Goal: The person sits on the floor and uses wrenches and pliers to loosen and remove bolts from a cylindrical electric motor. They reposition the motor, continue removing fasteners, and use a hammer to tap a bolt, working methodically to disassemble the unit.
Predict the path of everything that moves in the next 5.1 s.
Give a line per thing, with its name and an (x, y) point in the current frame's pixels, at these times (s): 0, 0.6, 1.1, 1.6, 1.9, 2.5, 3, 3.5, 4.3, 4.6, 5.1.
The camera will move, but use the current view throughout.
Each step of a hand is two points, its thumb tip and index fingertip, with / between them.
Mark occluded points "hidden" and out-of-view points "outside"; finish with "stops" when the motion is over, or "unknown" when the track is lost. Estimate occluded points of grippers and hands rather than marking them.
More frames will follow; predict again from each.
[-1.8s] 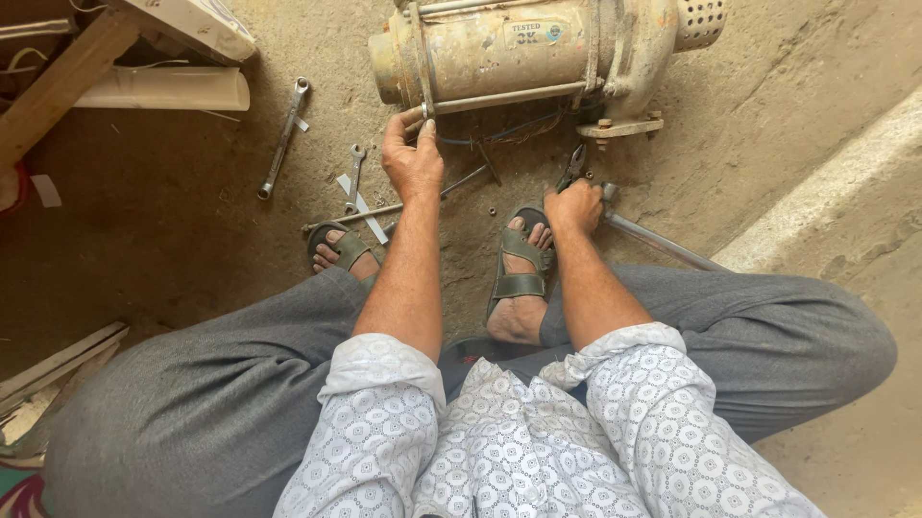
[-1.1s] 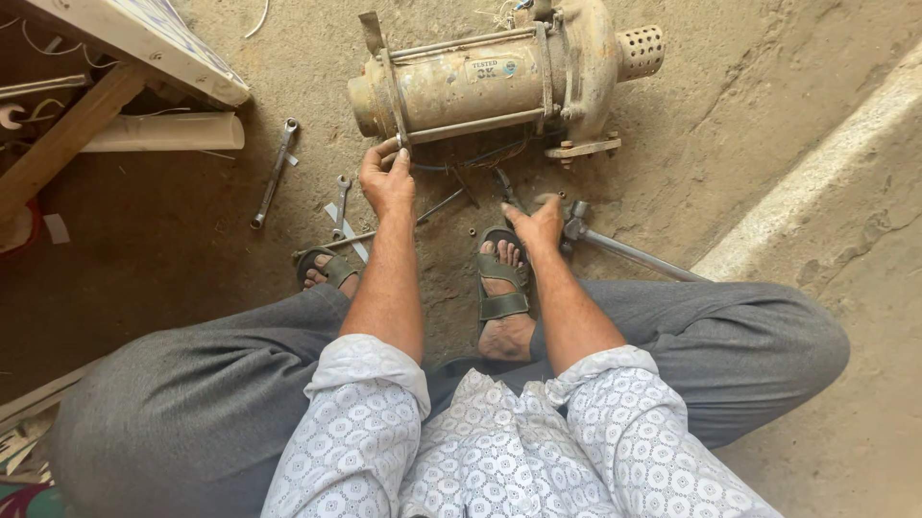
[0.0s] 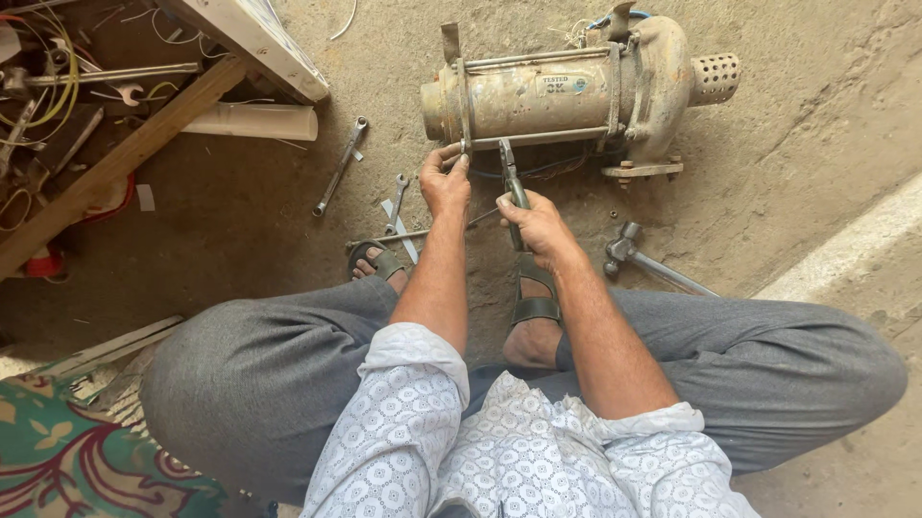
small silver spanner: (465, 151) (465, 153) (461, 169) (461, 163) (463, 161) (464, 160) (468, 164) (471, 178) (472, 177) (473, 161) (478, 173)
right hand: (500, 202)/(502, 206) (496, 198)/(501, 207) (499, 220)/(494, 203) (492, 230)/(487, 212) (501, 225)/(498, 218) (497, 227)/(493, 214) (496, 225)/(493, 204) (503, 224)/(501, 214) stops

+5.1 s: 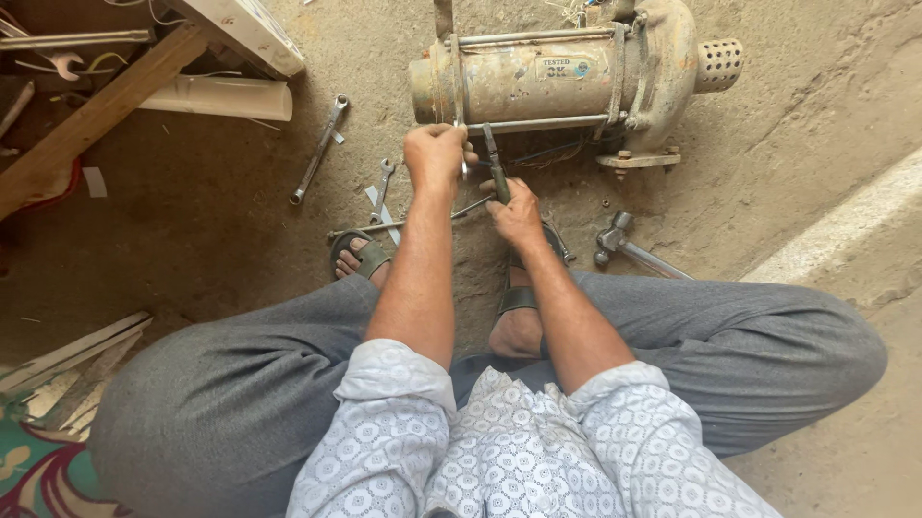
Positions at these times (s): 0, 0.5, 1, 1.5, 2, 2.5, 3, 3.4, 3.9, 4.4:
small silver spanner: (462, 152) (462, 161) (457, 141) (458, 142) (456, 163) (455, 207) stops
left hand: (461, 129)/(461, 130) (460, 133)/(458, 132) (459, 140)/(454, 134) (460, 141)/(454, 134) (455, 138)/(447, 129) (450, 130)/(454, 139) (451, 128)/(453, 136) (447, 127)/(452, 141) (450, 126)/(453, 136) (449, 122)/(452, 147)
right hand: (492, 202)/(488, 185) (498, 206)/(492, 196) (495, 211)/(492, 197) (487, 211)/(484, 194) (485, 204)/(484, 190) (491, 210)/(488, 193) (500, 213)/(495, 203) (500, 210)/(495, 202) (505, 199)/(506, 204) (500, 202)/(498, 199)

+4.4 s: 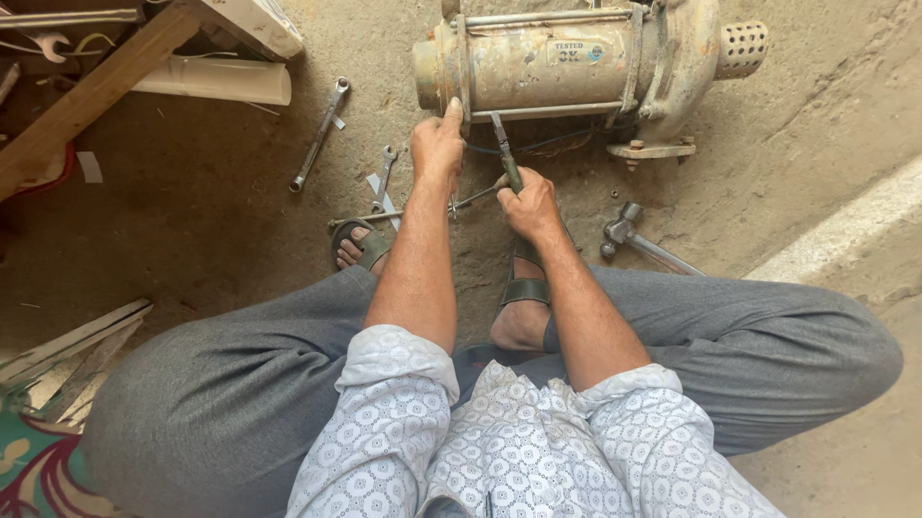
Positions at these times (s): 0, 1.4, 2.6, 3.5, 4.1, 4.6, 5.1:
dark-handled pliers: (509, 158) (510, 150) (522, 150) (565, 198) (563, 212) stops
small silver spanner: (454, 194) hidden hidden hidden (461, 190) (488, 245) hidden
left hand: (454, 105)/(456, 132) (437, 97)/(443, 114) (484, 165)/(484, 189) (484, 162)/(478, 179) (438, 130)/(448, 144) (493, 186)/(483, 175) (545, 189)/(525, 181)
right hand: (505, 189)/(503, 186) (493, 184)/(492, 180) (509, 182)/(507, 176) (561, 215)/(571, 210) (466, 209)/(474, 218) (533, 165)/(540, 170) (548, 148)/(538, 162)

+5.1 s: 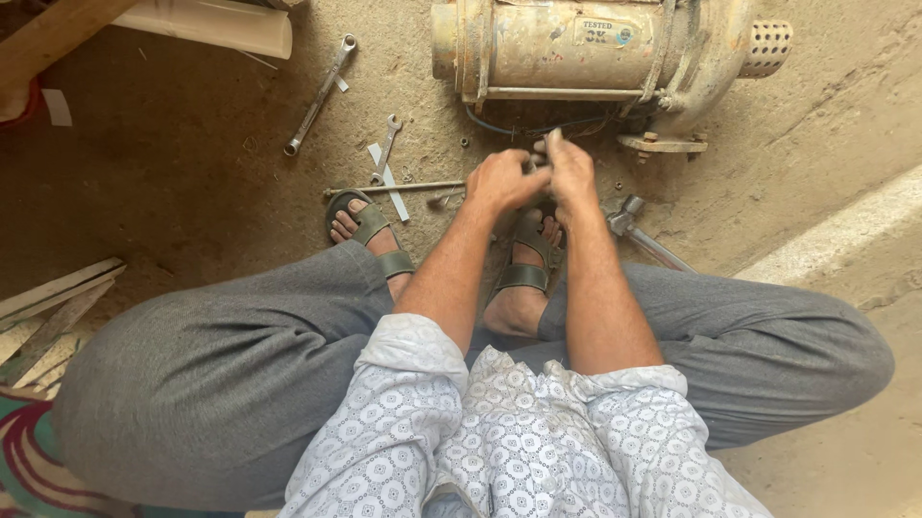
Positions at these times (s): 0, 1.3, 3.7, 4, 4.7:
T-handle socket wrench: (504, 178) hidden (360, 56) (359, 60) (354, 68)
right hand: (554, 134)/(542, 147) (580, 99)/(583, 100) unknown

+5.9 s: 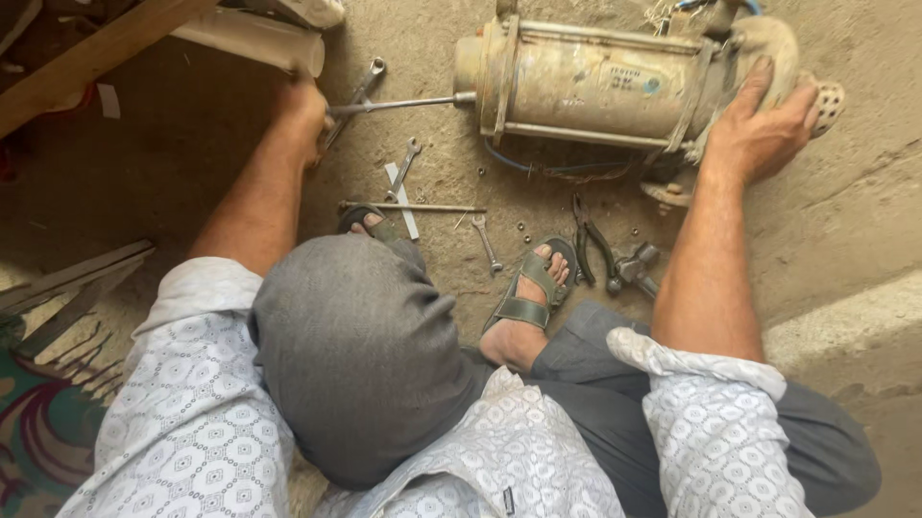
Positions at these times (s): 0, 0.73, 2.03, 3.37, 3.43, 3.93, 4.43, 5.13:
cylindrical electric pump motor: (640, 89) (637, 91) (600, 144) (608, 152) stops
T-handle socket wrench: (393, 105) hidden (456, 80) (448, 202) (449, 204) (452, 211) (443, 201) (452, 205)
left hand: (308, 69)/(320, 96) outside (467, 118)/(473, 123) (357, 199)/(387, 213) (359, 202)/(388, 215) (365, 206)/(398, 225) (368, 206)/(368, 197) (389, 224)/(403, 213)
right hand: (767, 71)/(794, 84) (752, 71)/(776, 93) (712, 42)/(766, 21) (399, 229)/(392, 245) (399, 230)/(392, 247) (400, 234)/(395, 249) (393, 226)/(385, 239) (403, 222)/(392, 233)

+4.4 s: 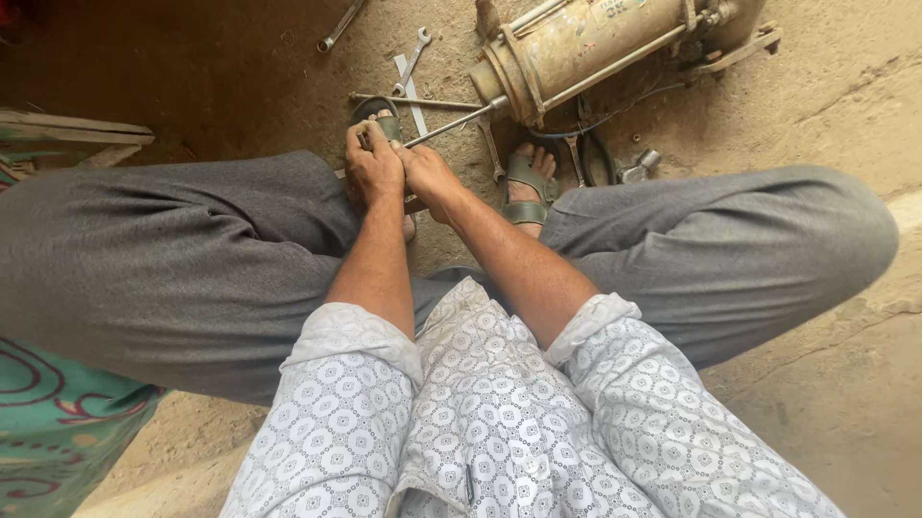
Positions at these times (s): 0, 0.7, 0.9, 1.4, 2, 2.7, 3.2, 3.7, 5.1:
T-handle socket wrench: (447, 127) (455, 131) (455, 132) (464, 144) (459, 150) (456, 153) (458, 151) (457, 147) (455, 156)
left hand: (371, 128)/(371, 125) (391, 149)/(407, 137) (391, 157)/(404, 143) (403, 161)/(405, 148) (404, 135)/(410, 155) (399, 138)/(414, 167) (403, 148)/(415, 170) (403, 148)/(413, 166) (382, 142)/(406, 163)
right hand: (396, 142)/(386, 164) (406, 143)/(394, 160) (402, 150)/(395, 169) (414, 162)/(409, 183) (394, 178)/(393, 189) (385, 181)/(389, 199) (394, 185)/(390, 201) (397, 184)/(394, 200) (403, 210)/(408, 194)

